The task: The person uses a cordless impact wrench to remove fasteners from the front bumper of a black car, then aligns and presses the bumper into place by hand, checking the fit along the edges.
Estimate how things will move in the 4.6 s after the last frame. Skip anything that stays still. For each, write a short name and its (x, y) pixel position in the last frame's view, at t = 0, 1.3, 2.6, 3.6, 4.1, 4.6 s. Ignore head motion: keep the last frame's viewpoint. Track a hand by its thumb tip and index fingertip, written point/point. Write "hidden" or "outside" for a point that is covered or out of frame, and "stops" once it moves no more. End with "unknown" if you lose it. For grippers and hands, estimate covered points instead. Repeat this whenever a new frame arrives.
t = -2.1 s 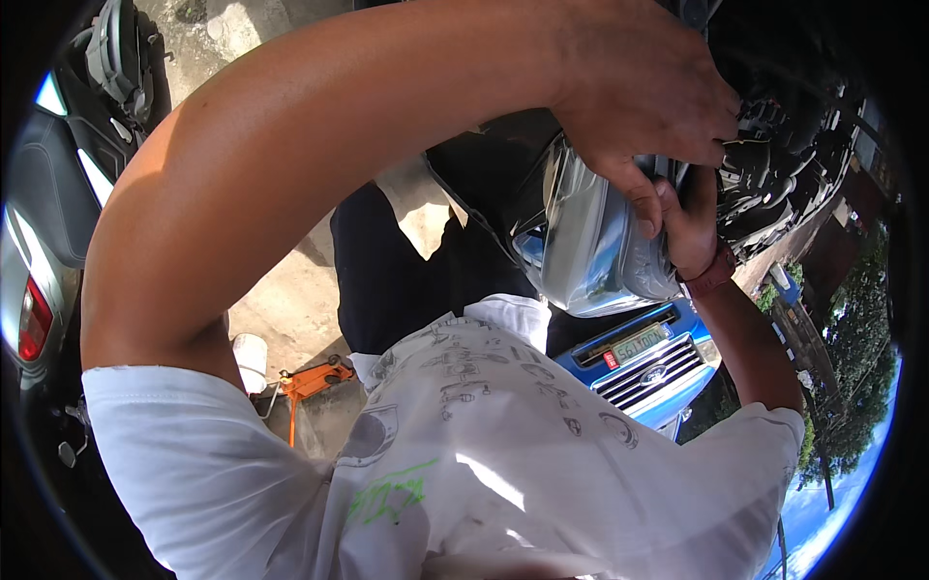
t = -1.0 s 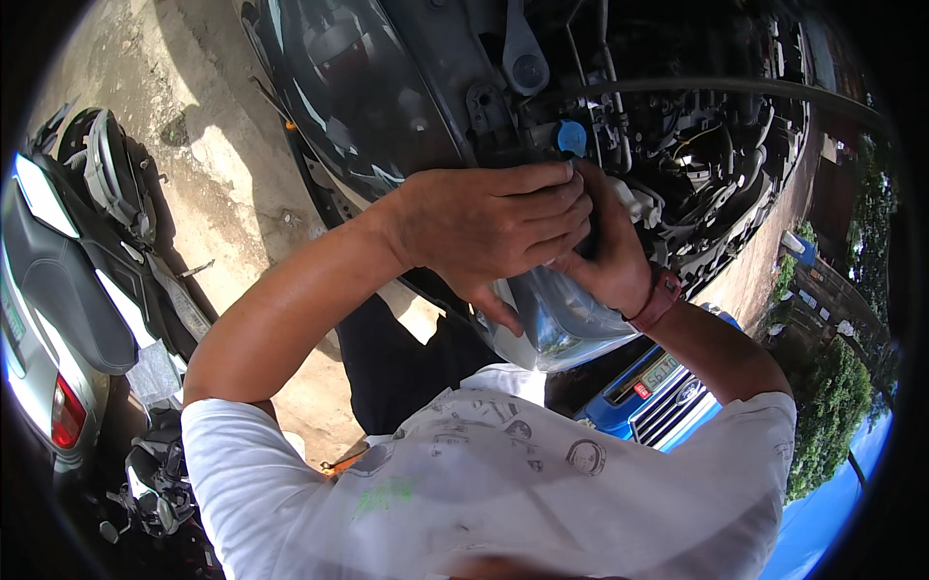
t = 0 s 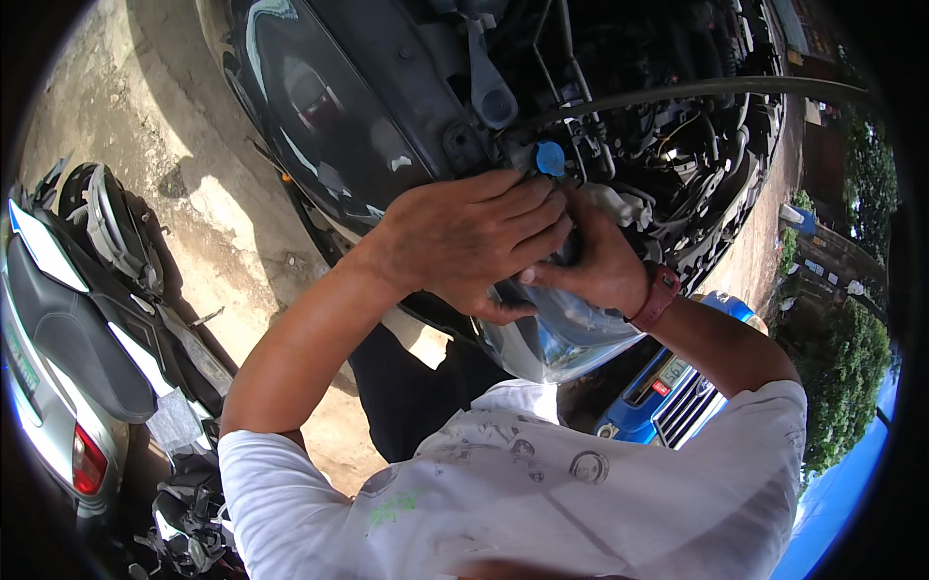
black and orange cordless drill driver: hidden (701, 10) (687, 236) (688, 239) (702, 251) (690, 259)
left hand: (515, 298)/(552, 218) (510, 293)/(547, 226) (520, 301)/(539, 231) (521, 309)/(539, 249) (527, 305)/(548, 242) (530, 301)/(553, 238)
right hand: (523, 281)/(541, 186) (685, 29)/(694, 12) (639, 308)/(642, 215) (646, 302)/(648, 201) (666, 305)/(651, 230) (656, 297)/(658, 219)

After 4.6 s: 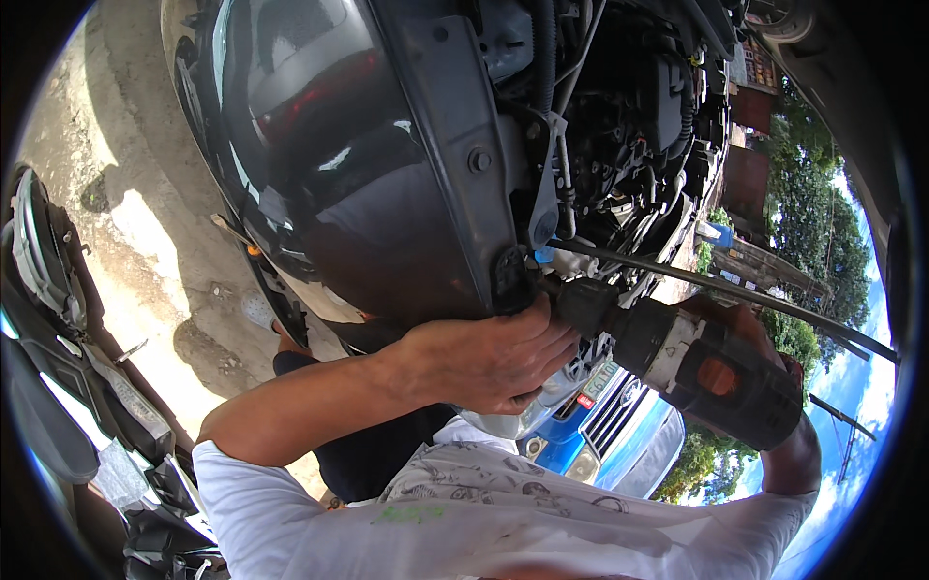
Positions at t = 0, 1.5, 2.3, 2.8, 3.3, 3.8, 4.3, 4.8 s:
black and orange cordless drill driver: (692, 362) (702, 347) (689, 356) (681, 360) (666, 368) (662, 371) stops
left hand: (539, 382)/(559, 324) (537, 380)/(557, 326) (539, 382)/(557, 331) (536, 382)/(547, 336) (529, 382)/(516, 350) stops
right hand: (671, 397)/(662, 320) (652, 437)/(721, 293) (672, 383)/(661, 306) (656, 397)/(659, 317) (651, 393)/(649, 320) (645, 395)/(646, 322) (646, 396)/(648, 324) (646, 403)/(649, 321)

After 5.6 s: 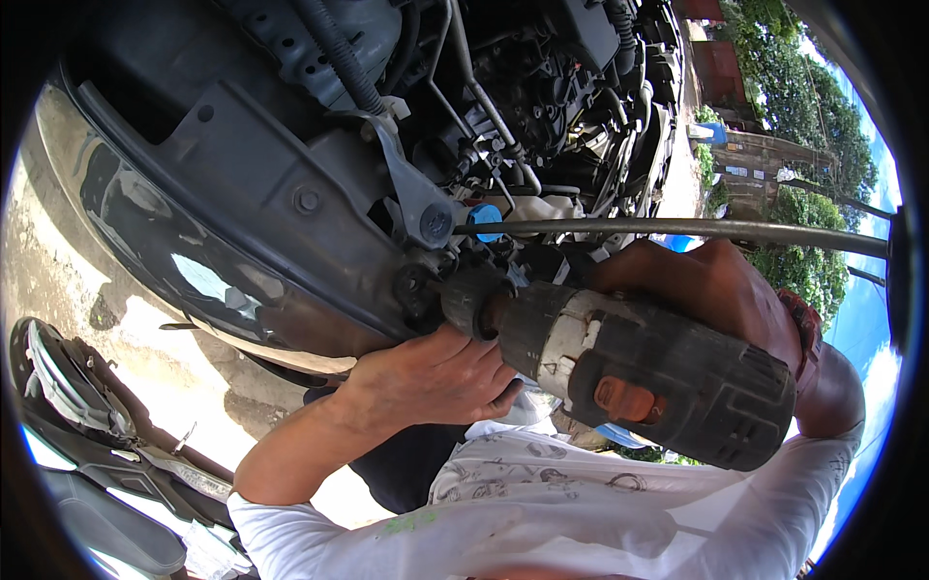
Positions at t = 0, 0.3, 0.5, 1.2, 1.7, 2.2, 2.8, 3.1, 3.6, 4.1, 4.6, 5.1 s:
black and orange cordless drill driver: (627, 362) (633, 353) (629, 360) (628, 355) (624, 347) (622, 346) (626, 338) (628, 323) (636, 252) (655, 374) (654, 363) (660, 297)
left hand: (511, 373)/(496, 334) (513, 374)/(496, 334) (514, 373)/(495, 333) (510, 375)/(507, 326) (510, 375)/(497, 328) (512, 374)/(498, 323) (507, 371)/(478, 338) (510, 369)/(484, 337) (508, 363)/(514, 294) (514, 378)/(517, 296) (451, 480)/(445, 382) (365, 413)/(318, 401)
right hand: (624, 378)/(602, 293) (615, 384)/(598, 283) (616, 387)/(601, 287) (617, 381)/(593, 287) (619, 396)/(586, 262) (625, 402)/(588, 240) (622, 396)/(586, 276) (622, 381)/(592, 305) (623, 313)/(595, 317) (617, 361)/(609, 270) (614, 372)/(604, 232) (615, 336)/(594, 204)

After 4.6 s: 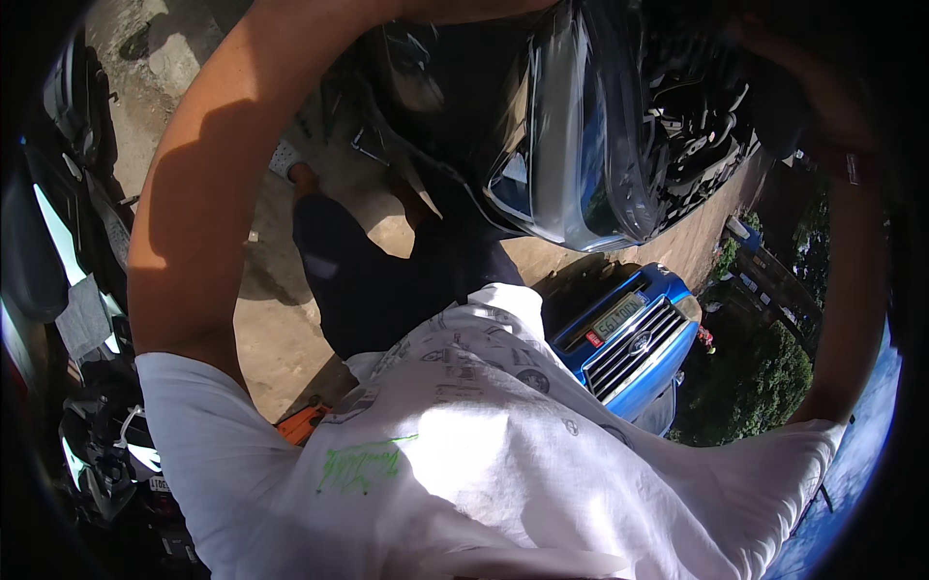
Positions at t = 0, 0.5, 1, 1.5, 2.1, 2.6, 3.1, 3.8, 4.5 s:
black and orange cordless drill driver: (762, 80) (766, 17) (766, 9) (767, 4) (772, 14) (799, 51) (791, 210) (734, 147) (572, 352)
left hand: outside (386, 115)/(348, 74) (506, 88)/outside stops
right hand: (741, 26)/outside (734, 32)/outside (731, 39)/outside (732, 39)/outside (726, 33)/outside (752, 66)/(744, 22) (768, 204)/(774, 174) (742, 152)/(736, 135) (543, 344)/(599, 340)

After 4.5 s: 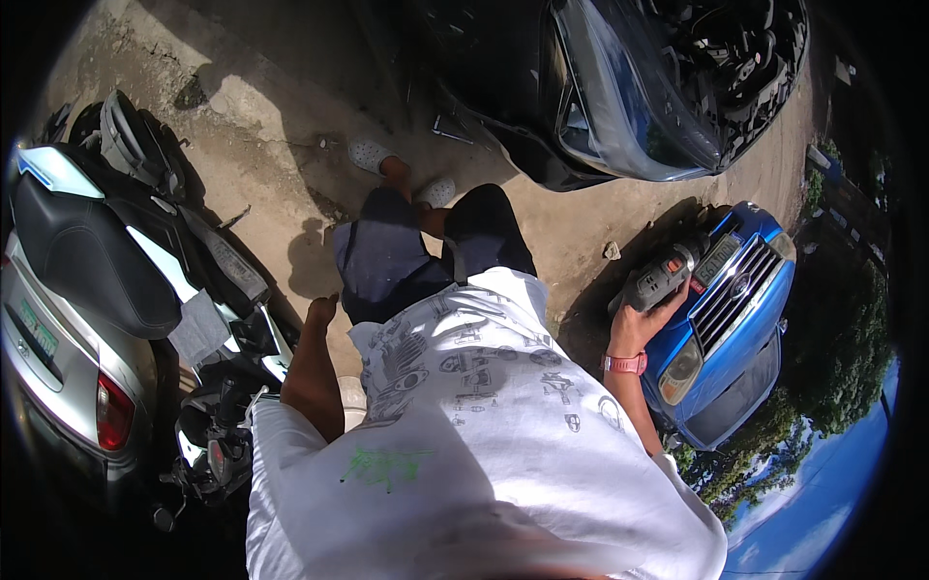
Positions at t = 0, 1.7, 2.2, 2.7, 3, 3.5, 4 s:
black and orange cordless drill driver: (660, 277) (401, 150) (410, 152) (432, 169) stops
black car front bumper: (537, 159) (537, 159) (523, 151) (523, 156) (518, 150) stops
right hand: (634, 273)/(684, 265) (407, 150)/(404, 132) (411, 149)/(408, 140) (516, 195)/(525, 203) (607, 158)/(653, 166) (571, 141)/(603, 144) (551, 168)/(561, 166)

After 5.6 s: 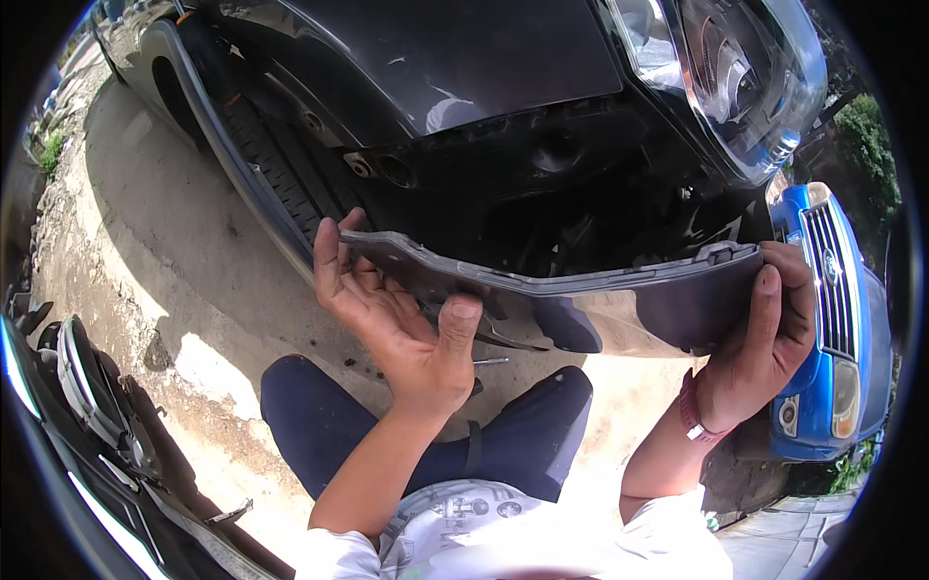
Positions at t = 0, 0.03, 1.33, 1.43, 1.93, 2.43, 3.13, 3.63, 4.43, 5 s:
black car front bumper: (573, 309) (575, 309) (552, 211) (557, 211) (564, 218) (569, 236) (591, 280) (607, 274) (583, 273) (536, 351)
left hand: (473, 305)/(345, 218) (471, 307)/(334, 224) (398, 150)/(340, 164) (412, 162)/(338, 163) (415, 175)/(334, 167) (426, 197)/(341, 169) (508, 82)/outside (526, 89)/outside (406, 9)/outside (424, 205)/(421, 145)
right hand: (772, 271)/(760, 258) (768, 267)/(756, 256) (684, 275)/(649, 246) (681, 275)/(646, 248) (683, 275)/(649, 245) (696, 287)/(661, 254) (706, 198)/(716, 160) (717, 200)/(719, 171) (701, 188)/(703, 160) (584, 393)/(622, 367)

